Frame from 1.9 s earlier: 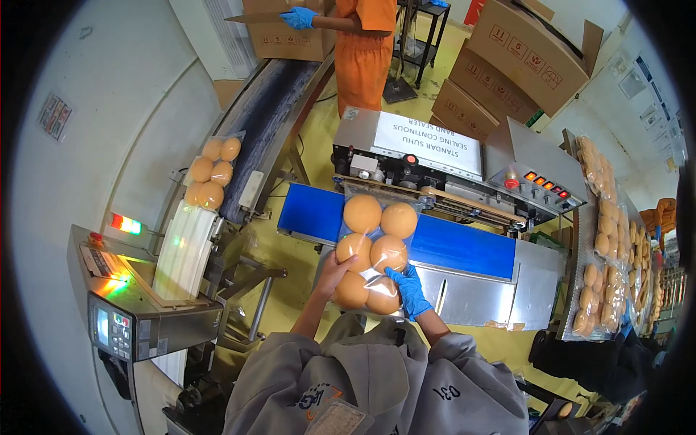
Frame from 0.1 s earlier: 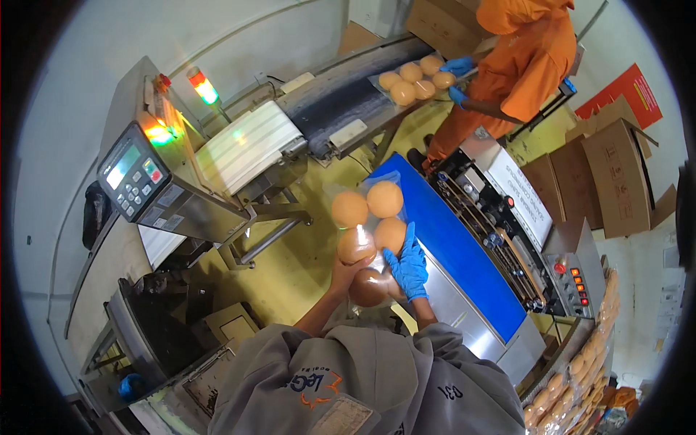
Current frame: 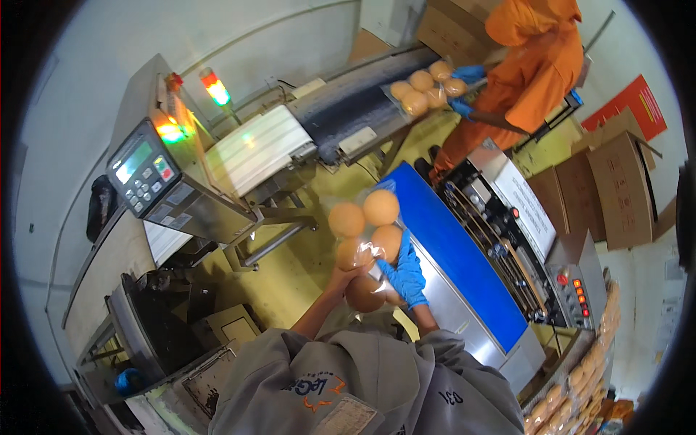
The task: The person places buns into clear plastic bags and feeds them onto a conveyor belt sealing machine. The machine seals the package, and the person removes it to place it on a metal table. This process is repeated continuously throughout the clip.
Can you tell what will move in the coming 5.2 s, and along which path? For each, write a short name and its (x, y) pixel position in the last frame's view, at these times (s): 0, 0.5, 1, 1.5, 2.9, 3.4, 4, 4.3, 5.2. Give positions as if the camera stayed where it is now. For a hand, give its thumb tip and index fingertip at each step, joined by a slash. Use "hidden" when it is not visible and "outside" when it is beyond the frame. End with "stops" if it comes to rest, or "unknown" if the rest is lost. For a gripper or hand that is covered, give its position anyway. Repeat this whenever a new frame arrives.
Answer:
clear bag of six buns: (367, 248) (170, 287) (410, 141) stops
clear bag of six buns: (591, 373) (591, 373) (591, 373) (591, 373) (546, 375) (521, 370) (514, 379) (486, 366) (491, 354)
left hand: (362, 268)/(358, 260) (174, 277)/(172, 272) (228, 249)/(230, 249) (453, 339)/(451, 340) (521, 391)/(523, 391) (476, 386)/(482, 384) (549, 338)/(547, 338) (519, 325)/(516, 324) (515, 309)/(514, 308)
right hand: (380, 262)/(409, 232) (358, 265)/(359, 254) (380, 272)/(382, 261) (520, 354)/(523, 352) (532, 415)/(534, 412) (490, 411)/(497, 407) (563, 372)/(561, 369) (538, 349)/(536, 346) (540, 339)/(539, 338)

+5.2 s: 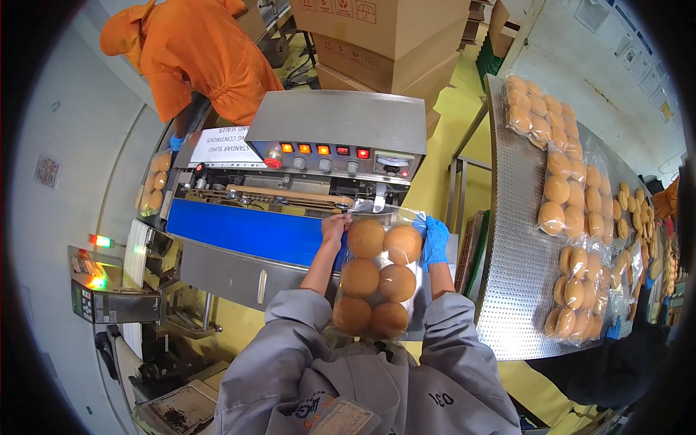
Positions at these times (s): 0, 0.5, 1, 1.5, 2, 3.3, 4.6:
clear bag of six buns: (377, 276) (338, 270) (277, 266) (233, 255) (190, 245) (120, 324) (170, 207)
left hand: (349, 215)/(350, 215) (312, 211)/(315, 211) (278, 258)/(281, 253) (247, 265)/(251, 264) (219, 259)/(226, 257) (162, 345)/(167, 343) (292, 308)/(299, 304)
right hand: (430, 218)/(427, 218) (394, 207)/(391, 210) (327, 277)/(330, 274) (283, 277)/(283, 271) (253, 269)/(255, 263) (196, 288)/(196, 287) (532, 246)/(525, 247)

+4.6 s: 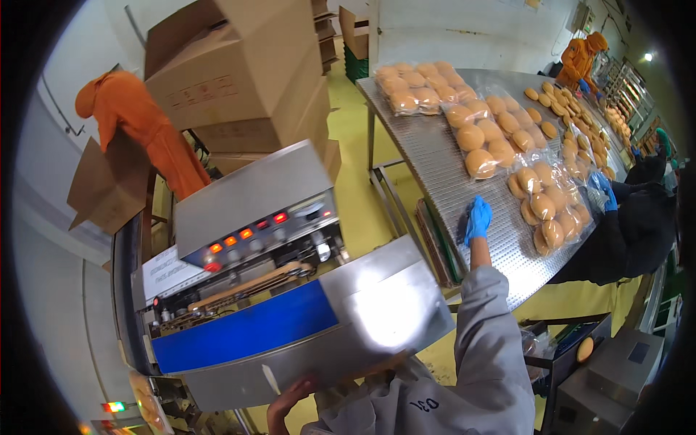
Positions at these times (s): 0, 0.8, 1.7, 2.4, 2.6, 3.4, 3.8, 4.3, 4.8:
clear bag of six buns: (478, 137) (478, 170) (489, 278) (475, 257) (481, 257) (402, 284) (399, 287) (404, 306) (380, 308)
left hand: (309, 383)/(313, 376) (401, 320)/(398, 312) (437, 228)/(440, 230) (436, 239)/(440, 234) (409, 273)/(414, 261) (385, 351)/(388, 346) (384, 354)/(387, 348) (320, 283)/(333, 282) (323, 267)/(326, 267)
right hand: (478, 197)/(473, 202) (476, 215)/(475, 216) (471, 214)/(471, 206) (504, 195)/(506, 193) (515, 220)/(524, 217) (461, 321)/(458, 313) (448, 328)/(444, 320) (442, 224)/(430, 227) (376, 237)/(372, 239)

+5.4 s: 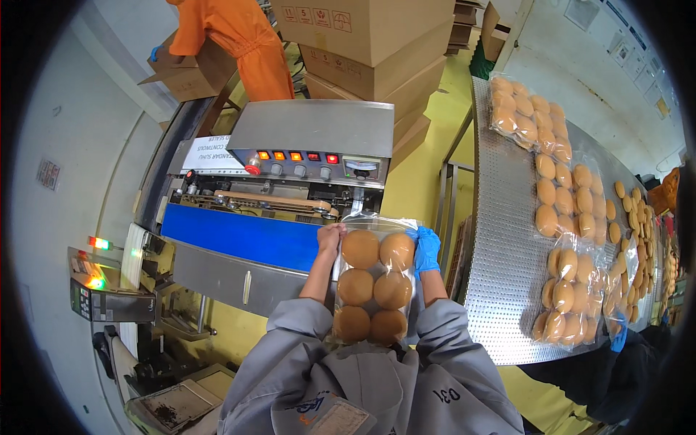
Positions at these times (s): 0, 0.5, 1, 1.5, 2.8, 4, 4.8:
clear bag of six buns: (374, 286) (330, 277) (269, 272) (213, 263) (165, 248) (81, 332) (174, 204)
left hand: (341, 225)/(344, 225) (304, 217)/(308, 217) (284, 261)/(277, 249) (247, 262)/(250, 255) (191, 253)/(196, 251) (116, 356)/(119, 358) (255, 317)/(255, 318)
right hand: (419, 227)/(416, 229) (382, 214)/(380, 217) (318, 270)/(338, 260) (272, 273)/(285, 266) (212, 259)/(222, 255) (177, 291)/(178, 289) (450, 264)/(463, 259)

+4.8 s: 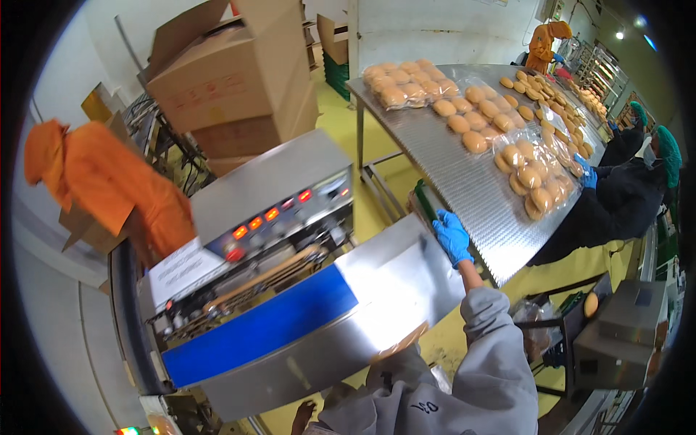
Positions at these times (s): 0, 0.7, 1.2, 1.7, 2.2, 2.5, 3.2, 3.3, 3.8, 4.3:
clear bag of six buns: (464, 123) (456, 130) (476, 210) (480, 245) (481, 235) (463, 212) (413, 263) (419, 258) (407, 284) (393, 289)
left hand: (316, 401)/(316, 402) (392, 378)/(388, 379) (435, 206)/(421, 214) (457, 219)/(436, 220) (450, 205)/(451, 205) (424, 245)/(424, 240) (409, 333)/(410, 330) (411, 328)/(412, 324) (336, 246)/(345, 251) (331, 255)/(333, 254)
right hand: (436, 223)/(441, 212) (440, 160)/(450, 135) (472, 257)/(482, 235) (475, 212)/(483, 179) (473, 183)/(471, 183) (503, 190)/(502, 179) (473, 290)/(471, 291) (479, 279)/(475, 279) (405, 202)/(400, 207) (383, 219)/(379, 222)

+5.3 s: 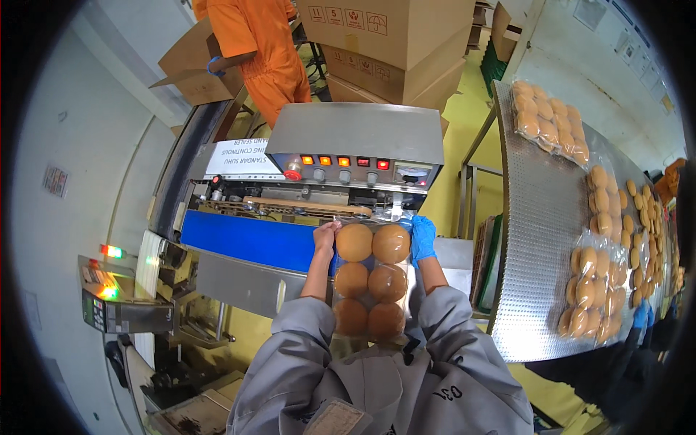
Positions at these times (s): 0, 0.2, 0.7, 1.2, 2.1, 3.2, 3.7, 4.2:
clear bag of six buns: (371, 281) (351, 277) (272, 276) (227, 264) (175, 255) (138, 357) (136, 314) (141, 260)
left hand: (337, 221)/(340, 222) (323, 223)/(325, 223) (294, 272)/(295, 263) (259, 269)/(263, 264) (222, 262)/(227, 259) (163, 368)/(166, 364) (166, 321)/(158, 319) (293, 306)/(292, 299)
right hand: (415, 216)/(412, 221) (409, 220)/(406, 224) (327, 286)/(336, 277) (294, 282)/(299, 273) (243, 271)/(249, 265) (194, 315)/(197, 314) (214, 292)/(213, 287) (464, 237)/(460, 239)

